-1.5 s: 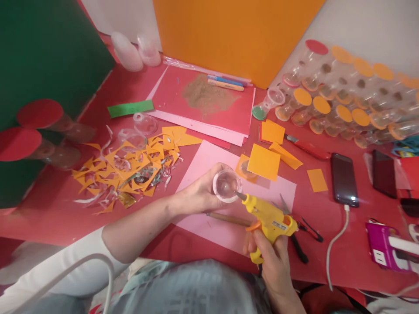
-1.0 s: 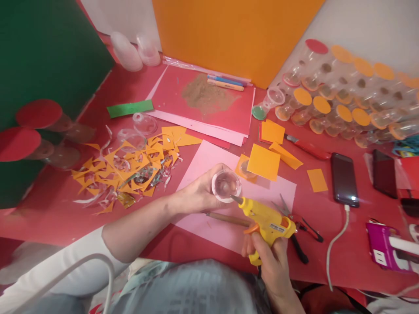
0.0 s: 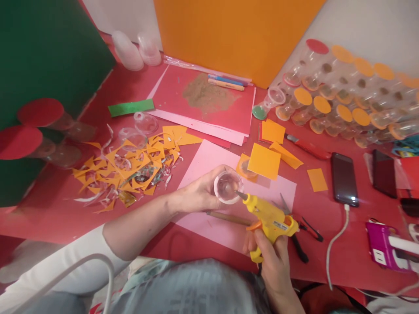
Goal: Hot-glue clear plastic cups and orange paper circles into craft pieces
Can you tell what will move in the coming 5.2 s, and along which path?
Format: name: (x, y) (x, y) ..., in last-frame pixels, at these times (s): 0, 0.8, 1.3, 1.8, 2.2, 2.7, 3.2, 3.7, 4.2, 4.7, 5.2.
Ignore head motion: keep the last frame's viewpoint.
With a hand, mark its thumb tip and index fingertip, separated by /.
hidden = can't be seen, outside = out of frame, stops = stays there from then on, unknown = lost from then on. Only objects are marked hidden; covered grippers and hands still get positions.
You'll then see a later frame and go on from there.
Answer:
left hand: (240, 209)/(238, 187) (240, 207)/(232, 185) (239, 209)/(234, 186) (238, 218)/(234, 192) (240, 211)/(233, 190) (238, 213)/(235, 189) (240, 209)/(236, 187) (240, 208)/(236, 187) (239, 211)/(237, 185) (241, 205)/(235, 181) (240, 206)/(235, 183)

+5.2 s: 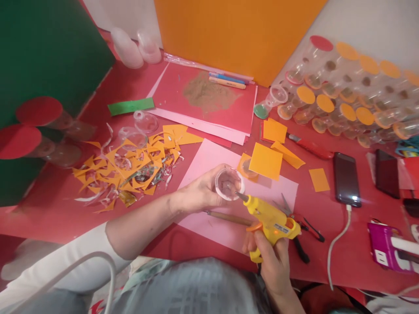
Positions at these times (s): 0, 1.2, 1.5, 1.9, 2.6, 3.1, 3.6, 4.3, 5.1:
clear plastic cup piece: (229, 184) (229, 188) (227, 189) (230, 195) (232, 186) (231, 189) (229, 189) (230, 186) (232, 186)
left hand: (242, 206)/(236, 183) (242, 216)/(236, 191) (238, 220)/(235, 192) (238, 227)/(237, 193) (239, 208)/(240, 187) (240, 209)/(236, 187) (242, 215)/(236, 190) (244, 207)/(235, 185) (247, 208)/(240, 187)

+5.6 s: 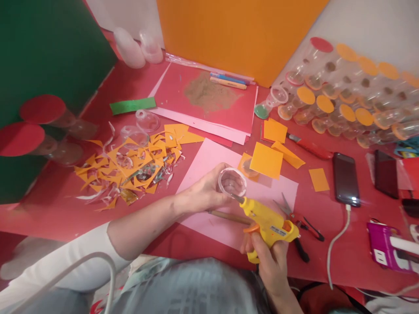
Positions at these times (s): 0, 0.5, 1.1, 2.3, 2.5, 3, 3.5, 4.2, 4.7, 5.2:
clear plastic cup piece: (232, 183) (232, 184) (233, 187) (240, 202) (239, 198) (238, 192) (235, 188) (230, 186) stops
yellow hot glue gun: (268, 223) (272, 221) (275, 219) (347, 216) (332, 203) (322, 203) stops
wooden-handled craft knife: (231, 217) (231, 217) (231, 217) (231, 217) (231, 217) (231, 217) (228, 218) (244, 219) stops
left hand: (250, 203)/(236, 182) (250, 204)/(235, 181) (250, 208)/(237, 185) (255, 227)/(245, 202) (256, 224)/(245, 197) (250, 215)/(240, 190) (238, 205)/(239, 185) (241, 201)/(235, 184) (233, 195)/(233, 183) (234, 195)/(233, 184)
right hand: (252, 230)/(247, 251) (254, 230)/(249, 250) (256, 228)/(250, 249) (326, 219)/(326, 231) (323, 209)/(317, 217) (333, 220)/(334, 214) (232, 224)/(225, 214) (248, 231)/(245, 216) (247, 222)/(239, 212) (246, 221)/(240, 213)

